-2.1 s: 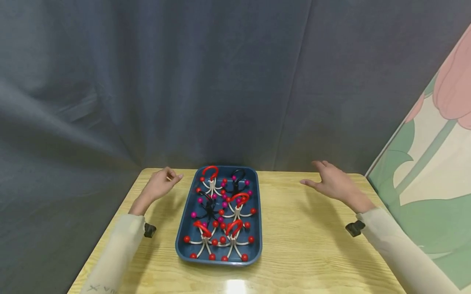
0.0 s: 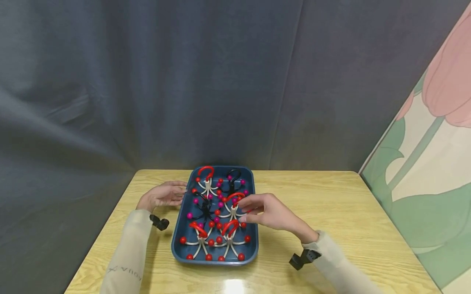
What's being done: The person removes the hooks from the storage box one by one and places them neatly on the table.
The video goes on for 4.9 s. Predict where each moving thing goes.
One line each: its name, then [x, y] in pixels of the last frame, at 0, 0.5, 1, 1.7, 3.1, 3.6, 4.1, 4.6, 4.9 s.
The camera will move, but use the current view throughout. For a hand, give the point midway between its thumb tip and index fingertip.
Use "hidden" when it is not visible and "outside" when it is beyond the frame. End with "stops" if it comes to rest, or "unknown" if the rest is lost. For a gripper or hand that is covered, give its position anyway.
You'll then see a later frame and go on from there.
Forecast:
white multi-prong hanger with red hook: [228, 239] [228, 239] [228, 239] [228, 240] [232, 233] [243, 220] [263, 206] [276, 196] [279, 194]
right hand: [244, 214] [238, 219] [236, 224] [237, 226] [243, 220] [257, 207] [278, 193] [291, 182] [293, 180]

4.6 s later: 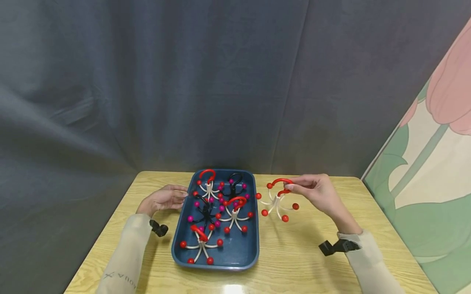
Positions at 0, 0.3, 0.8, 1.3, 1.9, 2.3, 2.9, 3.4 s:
white multi-prong hanger with red hook: [277, 200] [280, 199] [278, 194] [276, 189] stops
right hand: [292, 187] [294, 185] [293, 181] [287, 176] [285, 174] [285, 174] [283, 169] [263, 176]

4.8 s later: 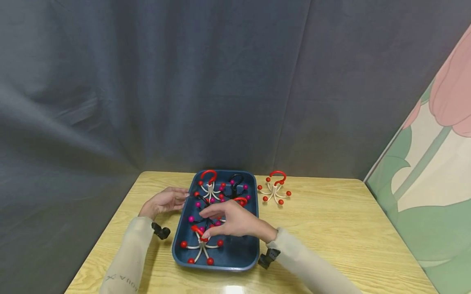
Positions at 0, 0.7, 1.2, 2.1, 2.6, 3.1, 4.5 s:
white multi-prong hanger with red hook: [202, 243] [202, 243] [201, 242] [201, 242] [200, 239] [203, 231] [261, 193]
right hand: [207, 226] [205, 234] [204, 231] [206, 230] [206, 227] [211, 216] [276, 170]

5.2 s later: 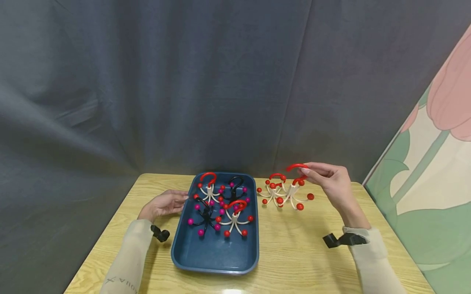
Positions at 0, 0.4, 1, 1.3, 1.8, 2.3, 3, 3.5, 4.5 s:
white multi-prong hanger with red hook: [293, 189] [303, 189] [303, 190] stops
right hand: [307, 170] [317, 171] [319, 175] [319, 176] [317, 177] [316, 178] [317, 178] [317, 176] [283, 176]

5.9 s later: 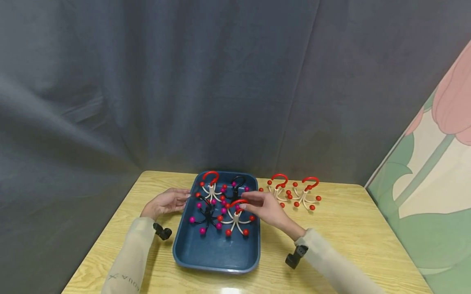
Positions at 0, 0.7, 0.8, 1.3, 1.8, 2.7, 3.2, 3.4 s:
white multi-prong hanger with red hook: [235, 216] [236, 217] [236, 217] [235, 216] [235, 216] [238, 211] [246, 205] [254, 203]
right hand: [246, 202] [247, 205] [247, 206] [247, 207] [247, 206] [250, 201] [261, 193] [269, 190]

